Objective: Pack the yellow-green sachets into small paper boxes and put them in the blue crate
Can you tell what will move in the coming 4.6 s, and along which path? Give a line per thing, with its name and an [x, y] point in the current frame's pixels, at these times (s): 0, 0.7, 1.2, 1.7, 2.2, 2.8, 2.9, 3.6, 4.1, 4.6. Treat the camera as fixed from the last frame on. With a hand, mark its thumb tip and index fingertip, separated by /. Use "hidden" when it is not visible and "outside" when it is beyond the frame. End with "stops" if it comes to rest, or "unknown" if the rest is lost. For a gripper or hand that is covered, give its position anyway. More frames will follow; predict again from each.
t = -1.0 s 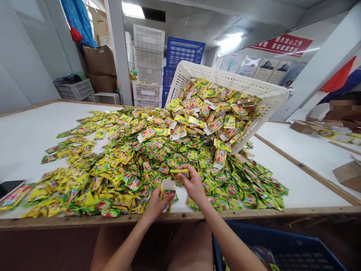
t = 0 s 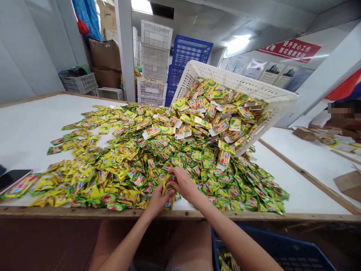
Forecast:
small yellow paper box: [168, 187] [169, 191] [174, 195] [173, 197] [174, 194] [270, 254] hidden hidden hidden hidden
small yellow paper box: [224, 160] [224, 160] [224, 160] [224, 160] [224, 160] [224, 160] [224, 160] [170, 193] [153, 191] [162, 188]
bunch of yellow-green sachets: hidden hidden hidden hidden hidden hidden hidden hidden [161, 172] [177, 174]
left hand: [175, 190]/[175, 183] [173, 190]/[172, 182] [173, 190]/[172, 186] [171, 189]/[173, 187] [172, 185]/[173, 185] [170, 189]/[171, 187] [173, 193]/[174, 191] [173, 195]/[170, 185] [158, 195]/[153, 190] [164, 192]/[161, 183]
right hand: [169, 182]/[168, 177] [175, 187]/[173, 192] [179, 190]/[178, 187] [178, 189]/[175, 189] [178, 184]/[176, 187] [235, 199]/[235, 200] [230, 178]/[235, 174] [184, 188]/[172, 178] [160, 171]/[161, 174] [179, 175]/[179, 179]

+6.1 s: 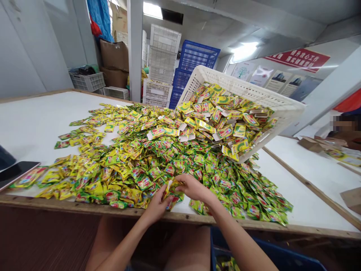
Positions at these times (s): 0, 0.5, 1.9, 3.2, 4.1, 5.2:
small yellow paper box: [230, 154] [230, 154] [230, 154] [230, 154] [157, 194] [159, 192]
left hand: [172, 196]/[171, 184] [171, 191]/[171, 182] [167, 191]/[169, 188] [169, 199]/[170, 193] [164, 197]/[163, 190] [163, 197]/[162, 191]
right hand: [177, 189]/[175, 189] [172, 184]/[172, 186] [173, 191]/[170, 189] [223, 169]/[223, 162] [163, 176]/[160, 175] [171, 169]/[173, 166]

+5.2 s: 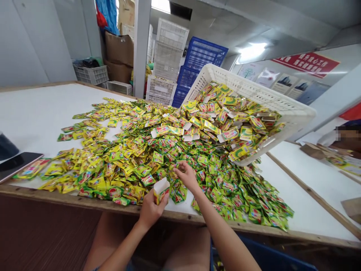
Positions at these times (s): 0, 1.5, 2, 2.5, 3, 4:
bunch of yellow-green sachets: [174, 170] [178, 184] [178, 188] [177, 184] [179, 178] [166, 180]
left hand: [167, 196]/[166, 190] [167, 193]/[168, 185] [165, 191]/[167, 188] [168, 194]/[170, 190] [172, 194]/[171, 184] [170, 193]/[170, 185]
right hand: [176, 168]/[177, 166] [176, 182]/[174, 184] [175, 189]/[177, 189] [175, 187]/[177, 182] [180, 179]/[179, 178] [166, 183]/[168, 184]

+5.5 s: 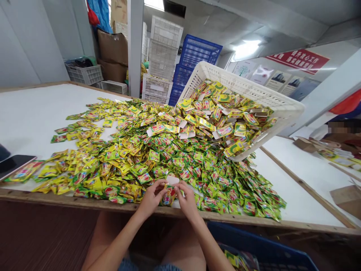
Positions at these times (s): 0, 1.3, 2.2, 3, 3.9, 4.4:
small yellow paper box: [170, 191] [170, 193] [225, 219] hidden hidden hidden
small yellow paper box: [188, 131] [188, 131] [188, 131] [188, 131] [166, 189] [168, 192]
bunch of yellow-green sachets: hidden hidden hidden hidden [151, 160] [194, 165]
left hand: [167, 190]/[168, 184] [170, 182]/[171, 183] [168, 193]/[169, 187] [164, 193]/[168, 189] [166, 192]/[162, 174] [139, 185]/[138, 173]
right hand: [176, 187]/[171, 188] [174, 183]/[172, 185] [229, 210]/[223, 206] [188, 134]/[187, 132] [151, 166]/[149, 155] [187, 166]/[192, 165]

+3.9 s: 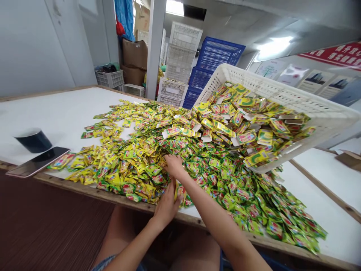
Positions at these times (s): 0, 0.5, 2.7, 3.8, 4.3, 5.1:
bunch of yellow-green sachets: [165, 161] [211, 172] hidden hidden hidden [195, 198]
smartphone: [38, 162] [38, 162] [48, 151] [47, 150] [55, 155] [60, 160]
left hand: [179, 196]/[176, 177] [154, 185]/[154, 173] [59, 160]/[31, 151] [59, 160]/[30, 151] [62, 162]/[41, 152] [188, 196]/[189, 185]
right hand: [165, 167]/[164, 157] [204, 172]/[208, 171] unknown

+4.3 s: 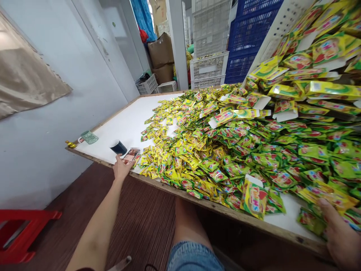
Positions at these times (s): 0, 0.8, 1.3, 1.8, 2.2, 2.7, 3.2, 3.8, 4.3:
small yellow paper box: [254, 197] [252, 190] [251, 187] [247, 189] [249, 189] [244, 186] [251, 186] [251, 194] [254, 199]
bunch of yellow-green sachets: hidden [288, 207] [301, 217] [322, 211] [298, 195] [277, 185] hidden hidden hidden
left hand: [135, 161]/[122, 155] [276, 205]/[271, 188] [296, 216]/[294, 205] [274, 201]/[260, 184] [283, 210]/[273, 198] [289, 208]/[281, 209] [273, 199]/[252, 176] [271, 197]/[268, 188] [274, 195]/[274, 194]

